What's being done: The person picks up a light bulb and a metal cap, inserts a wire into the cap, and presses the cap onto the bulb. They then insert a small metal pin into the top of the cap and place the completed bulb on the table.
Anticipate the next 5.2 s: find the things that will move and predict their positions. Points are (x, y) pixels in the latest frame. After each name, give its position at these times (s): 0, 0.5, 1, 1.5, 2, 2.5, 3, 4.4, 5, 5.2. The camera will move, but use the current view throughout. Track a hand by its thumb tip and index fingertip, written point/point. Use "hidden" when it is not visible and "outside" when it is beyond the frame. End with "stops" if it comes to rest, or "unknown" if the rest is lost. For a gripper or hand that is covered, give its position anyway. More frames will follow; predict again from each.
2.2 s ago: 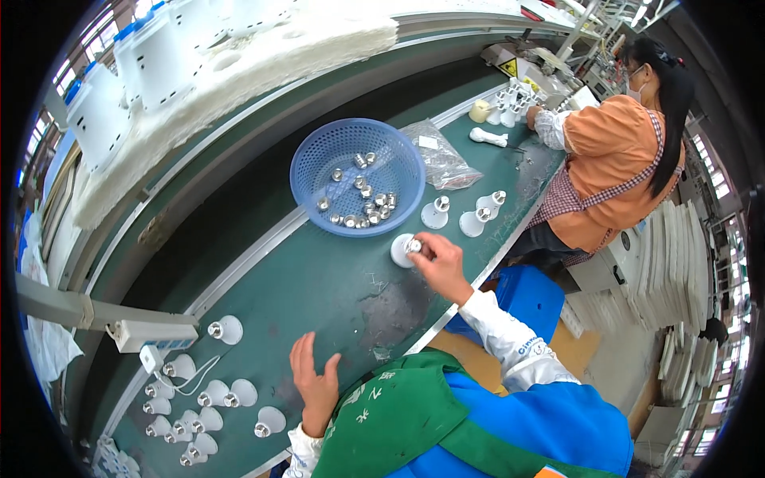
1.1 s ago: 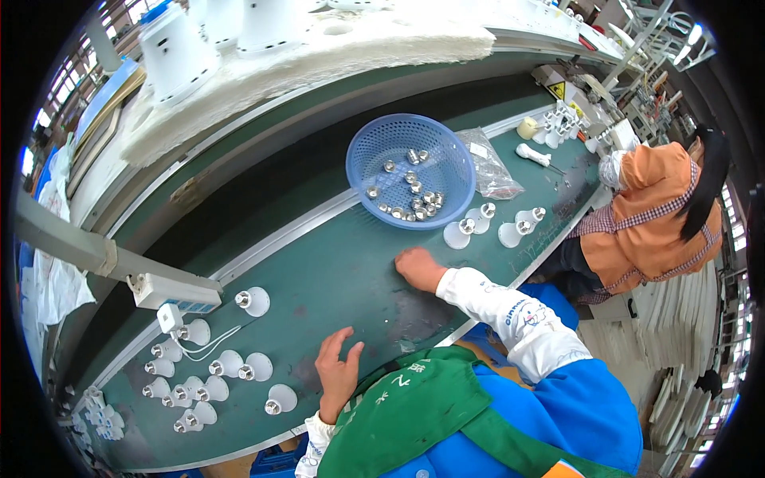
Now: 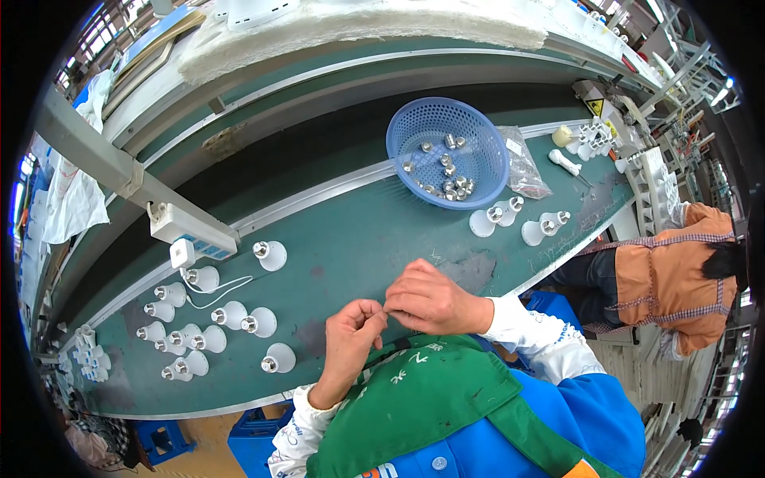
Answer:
white light bulb with metal cap: (270, 255) (270, 255) (270, 255) (270, 255) (270, 255) (270, 255) (270, 255) (355, 285) (364, 294) (363, 292)
small thin metal pin: (386, 311) (383, 312) (391, 317) (391, 311) (388, 313) (392, 321) (391, 313) (378, 280) (385, 293) (387, 293)
left hand: (383, 313)/(384, 314) (379, 316)/(376, 316) (380, 320)/(382, 320) (381, 314)/(384, 311) (373, 314)/(391, 307) (376, 317)/(393, 321) (380, 311)/(389, 317) (365, 301)/(351, 274) (376, 309)/(363, 285) (374, 307)/(361, 284)
right hand: (396, 314)/(393, 308) (447, 301)/(442, 296) (402, 319)/(400, 313) (393, 318)/(397, 312) (394, 316)/(392, 310) (401, 324)/(399, 316) (397, 316)/(399, 310) (382, 283)/(385, 278) (391, 294)/(393, 290) (396, 294)/(396, 290)

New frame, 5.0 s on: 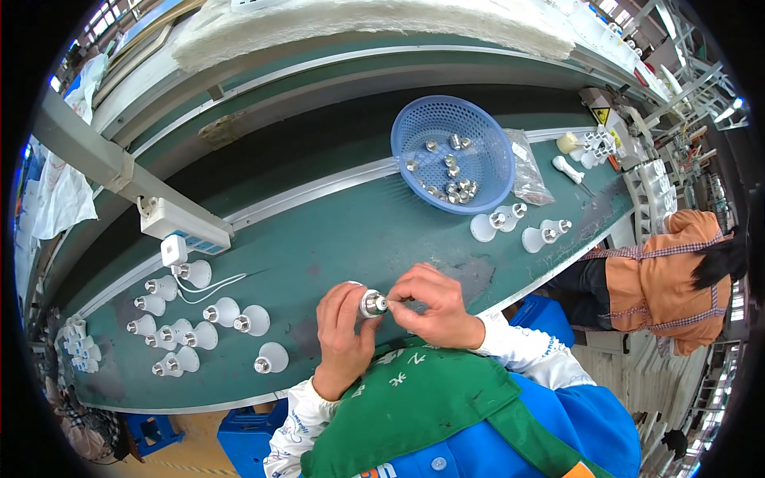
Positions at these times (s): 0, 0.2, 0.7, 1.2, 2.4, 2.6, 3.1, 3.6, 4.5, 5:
white light bulb with metal cap: (365, 301) (364, 299) (364, 298) (362, 301) (371, 303) (379, 305) (385, 309) (388, 309) (390, 304) (402, 288)
small thin metal pin: (386, 301) (388, 301) (395, 299) (397, 301) (402, 302) (400, 299) hidden hidden hidden hidden
left hand: (375, 314)/(363, 290) (372, 313)/(362, 289) (369, 310)/(361, 288) (368, 314)/(363, 292) (375, 315)/(371, 293) (383, 317)/(374, 293) (388, 321)/(377, 295) (395, 322)/(383, 294) (393, 314)/(383, 290) (404, 305)/(392, 273)
right hand: (393, 302)/(395, 299) (397, 302)/(398, 299) (403, 303)/(406, 299) (406, 304)/(408, 303) (409, 303)/(415, 302) (409, 301)/(408, 296) (408, 295)/(401, 295) (408, 303)/(408, 302) (417, 295)/(406, 290) (410, 294)/(412, 271)

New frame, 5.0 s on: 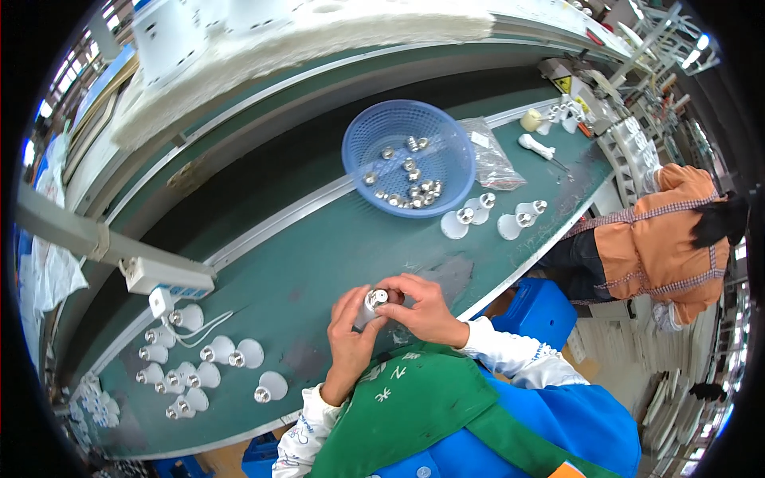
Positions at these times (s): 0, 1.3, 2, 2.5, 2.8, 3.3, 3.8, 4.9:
white light bulb with metal cap: (372, 305) (428, 230) stops
small thin metal pin: hidden hidden (370, 310) (363, 316) (364, 319) (366, 320) (363, 336) (347, 338)
left hand: (381, 319)/(363, 290) (344, 336)/(327, 315) (369, 317)/(365, 314) (362, 319)/(363, 320) (360, 324)/(362, 321) (360, 324)/(361, 323) (356, 341)/(353, 339) (337, 340)/(355, 331)
right hand: (383, 307)/(381, 286) (412, 265)/(413, 261) (383, 313)/(382, 303) (379, 322)/(375, 314) (376, 325)/(368, 316) (383, 319)/(380, 318) (379, 339)/(376, 334) (356, 342)/(353, 334)

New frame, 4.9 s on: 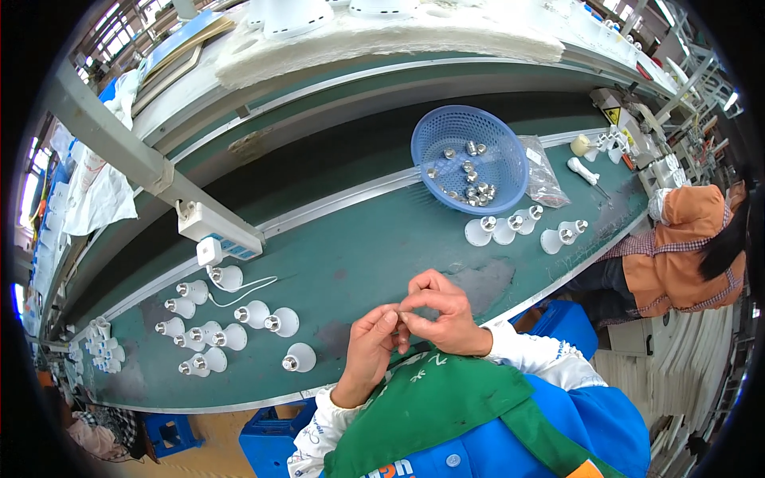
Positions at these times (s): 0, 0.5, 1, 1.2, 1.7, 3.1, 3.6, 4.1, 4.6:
white light bulb with metal cap: (299, 357) (299, 357) (299, 357) (299, 357) (304, 354) (388, 326) (390, 323) (390, 320) (396, 323)
small thin metal pin: (398, 312) (399, 316) (398, 313) (395, 299) (385, 310) (408, 318) (413, 318) (416, 315) (412, 311)
left hand: (388, 312)/(405, 307) (388, 317)/(403, 320) (390, 312)/(401, 317) (330, 348)/(301, 335) (314, 360)/(287, 350) (397, 331)/(383, 311) (397, 329)/(384, 310) (393, 330)/(384, 310) (406, 331)/(392, 310)
right hand: (406, 317)/(405, 308) (407, 323)/(405, 313) (403, 315)/(405, 312) (400, 301)/(398, 302) (390, 310)/(390, 310) (414, 319)/(412, 314) (421, 320)/(419, 314) (425, 316)/(424, 316) (426, 314)/(411, 310)

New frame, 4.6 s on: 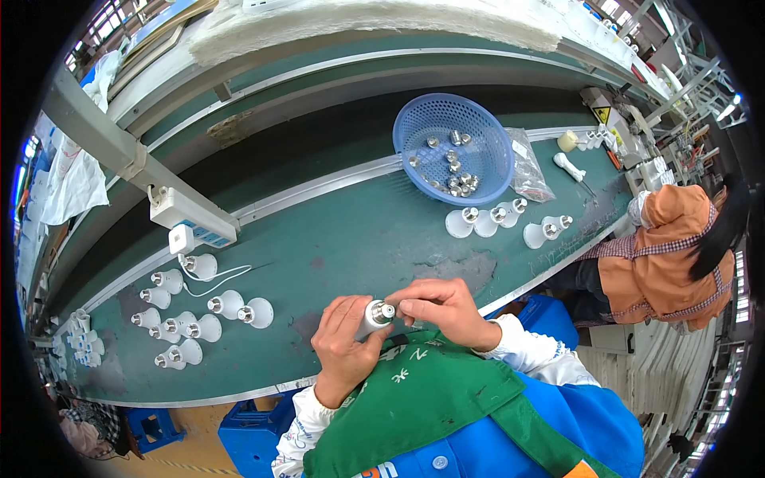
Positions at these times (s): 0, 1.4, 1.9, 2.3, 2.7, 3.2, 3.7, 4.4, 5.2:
white light bulb with metal cap: (373, 315) hidden (382, 309) (373, 302) (344, 288) stops
small thin metal pin: (390, 304) (401, 298) (399, 297) (399, 289) (387, 285) (385, 309) (383, 312) (388, 311) (378, 292)
right hand: (404, 307)/(389, 303) (412, 292)/(397, 300) (412, 292)/(396, 297) (412, 281)/(399, 286) (405, 278)/(388, 282) (390, 311)/(388, 289) (392, 316)/(388, 294) (394, 314)/(394, 308) (381, 292)/(382, 292)

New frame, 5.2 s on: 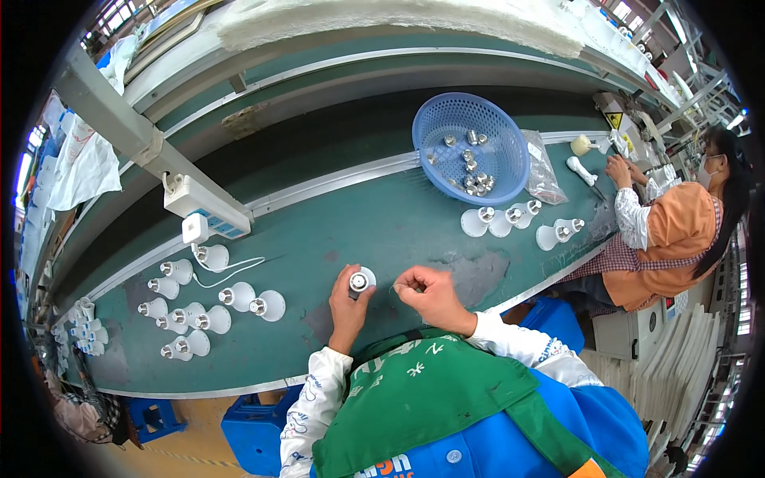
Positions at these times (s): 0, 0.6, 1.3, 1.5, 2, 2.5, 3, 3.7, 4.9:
white light bulb with metal cap: (361, 281) (380, 296) (382, 294) (383, 296) (392, 304) (395, 306) (397, 301) (431, 219) hidden
left hand: (373, 289)/(353, 266) (391, 302)/(378, 281) (387, 301)/(378, 280) (394, 303)/(382, 283) (406, 315)/(391, 288) (413, 316)/(396, 287) (410, 312)/(396, 288) (377, 298)/(358, 272) (378, 299)/(366, 283)
right hand: (398, 287)/(399, 288) (400, 297)/(403, 295) (408, 299)/(410, 299) (409, 299)/(406, 291) (410, 292)/(399, 287) (412, 294)/(405, 294) (415, 286)/(405, 290) (430, 222)/(435, 210) (459, 242)/(455, 237)

